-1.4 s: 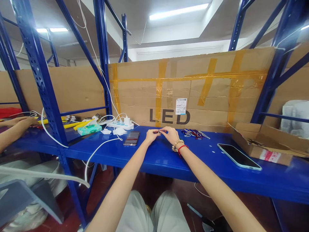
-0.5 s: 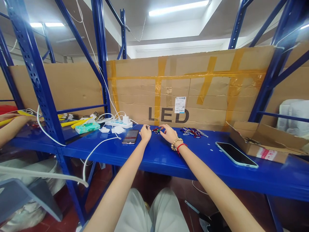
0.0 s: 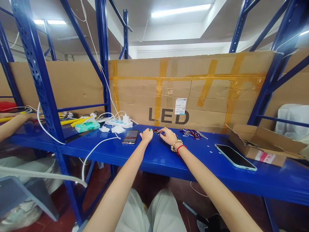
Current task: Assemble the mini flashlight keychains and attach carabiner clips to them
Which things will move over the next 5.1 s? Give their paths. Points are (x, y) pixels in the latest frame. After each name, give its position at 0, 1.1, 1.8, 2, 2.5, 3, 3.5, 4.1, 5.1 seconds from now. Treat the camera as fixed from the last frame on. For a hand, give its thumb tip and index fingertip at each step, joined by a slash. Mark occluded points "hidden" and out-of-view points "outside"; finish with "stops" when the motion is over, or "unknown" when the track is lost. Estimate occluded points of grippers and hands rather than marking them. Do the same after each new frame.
green mini flashlight: (149, 130) (153, 129) (156, 132) stops
left hand: (153, 130)/(150, 129) (157, 127)/(157, 128) (160, 129)/(160, 130) (161, 131)/(160, 132) (161, 131)/(160, 132) (158, 129)/(157, 130) (159, 128)/(159, 129) (160, 131)/(159, 131) (160, 131)/(159, 133)
right hand: (161, 134)/(158, 133) (159, 138)/(162, 139) (162, 138)/(163, 137) (163, 130)/(162, 130) (160, 131)/(158, 131) (160, 132)/(160, 130) (157, 137)/(158, 135) (160, 136)/(160, 136) (162, 138)/(163, 139)

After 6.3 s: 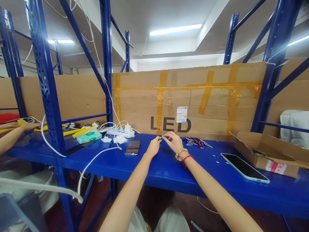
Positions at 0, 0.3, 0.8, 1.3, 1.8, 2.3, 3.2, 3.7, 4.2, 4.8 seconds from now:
green mini flashlight: (160, 139) (160, 141) (154, 137) (158, 139) (158, 142) (158, 146) (157, 143) (159, 142) (157, 143) (158, 145)
left hand: (160, 139)/(163, 141) (160, 139)/(162, 141) (156, 136)/(156, 138) (159, 139)/(160, 140) (160, 142)/(161, 143) (162, 147)/(162, 145) (158, 143)/(160, 142) (160, 142)/(162, 143) (159, 144)/(161, 143) (162, 144)/(162, 144)
right hand: (163, 136)/(162, 137) (162, 139)/(161, 139) (177, 142)/(178, 140) (181, 145)/(181, 146) (177, 142)/(177, 142) (162, 139)/(162, 140) (159, 139)/(160, 139) (160, 139)/(161, 141) (159, 140)/(162, 146) (160, 140)/(160, 140)

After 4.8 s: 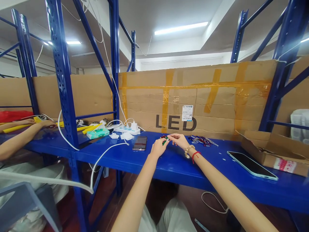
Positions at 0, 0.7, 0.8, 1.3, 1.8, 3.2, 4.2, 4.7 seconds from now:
left hand: (168, 141)/(169, 142) (168, 141)/(169, 140) (168, 141)/(169, 141) (167, 140)/(169, 140) (169, 141)/(167, 142) (168, 142)/(172, 141) (164, 137)/(165, 136) (166, 137)/(168, 138)
right hand: (167, 137)/(166, 138) (167, 139)/(166, 139) (167, 139)/(166, 139) (168, 139)/(167, 140) (167, 138)/(169, 143) (168, 139)/(168, 140) (174, 129)/(173, 135) (169, 133)/(168, 132)

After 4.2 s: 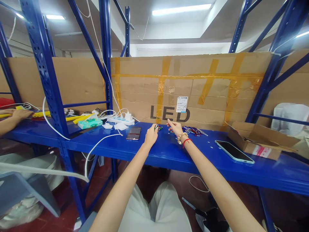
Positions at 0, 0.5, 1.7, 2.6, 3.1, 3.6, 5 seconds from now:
green mini flashlight: (156, 128) (158, 128) (158, 130) (167, 138) (162, 132) (158, 129) (157, 127)
green carabiner clip: hidden hidden hidden (173, 130) (177, 128) (167, 126) (163, 127)
left hand: (157, 127)/(159, 126) (159, 128)/(161, 128) (161, 129)/(163, 129) (172, 136)/(171, 141) (167, 127)/(166, 136) (163, 125)/(162, 132) (162, 123)/(161, 130)
right hand: (167, 119)/(166, 125) (163, 123)/(161, 122) (161, 124)/(160, 128) (172, 130)/(173, 131) (176, 128)/(176, 129) (168, 126)/(166, 127) (164, 127)/(163, 128)

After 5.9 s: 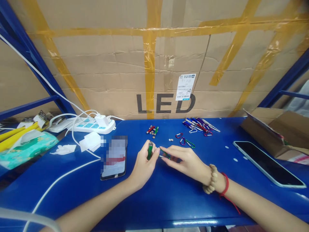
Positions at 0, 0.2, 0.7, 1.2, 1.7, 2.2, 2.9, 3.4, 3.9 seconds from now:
green mini flashlight: (150, 151) (150, 152) (154, 156) (154, 154) (159, 161) (155, 154) (190, 124) (218, 123) (214, 120)
green carabiner clip: (167, 155) (168, 157) (166, 156) (167, 148) (166, 152) (163, 148) (198, 115) (225, 115) (221, 116)
left hand: (161, 147)/(153, 155) (161, 148)/(153, 155) (163, 152)/(156, 159) (164, 150)/(158, 157) (172, 162)/(164, 166) (165, 152)/(160, 156) (164, 150)/(163, 151) (162, 151)/(162, 152) (162, 152)/(162, 152)
right hand: (165, 160)/(158, 150) (165, 160)/(160, 152) (167, 159)/(167, 163) (170, 151)/(167, 152) (169, 157)/(165, 153) (169, 154)/(161, 148) (203, 113)/(197, 114) (228, 109)/(223, 111) (223, 112)/(220, 113)

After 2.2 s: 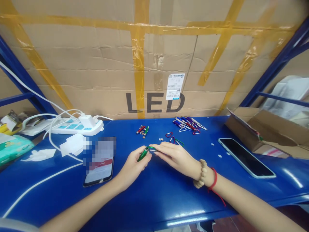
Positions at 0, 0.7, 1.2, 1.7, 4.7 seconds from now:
green mini flashlight: (143, 155) (179, 123) (205, 122) (202, 119) hidden
green carabiner clip: (151, 149) (186, 114) (211, 114) (208, 116) hidden
left hand: (154, 152)/(149, 157) (152, 150)/(152, 151) (151, 151)/(151, 152) (151, 153)/(151, 153) outside/(251, 227)
right hand: (157, 154)/(149, 149) (190, 112)/(186, 114) (214, 108)/(210, 111) (210, 112)/(207, 112) (195, 116)/(192, 113)

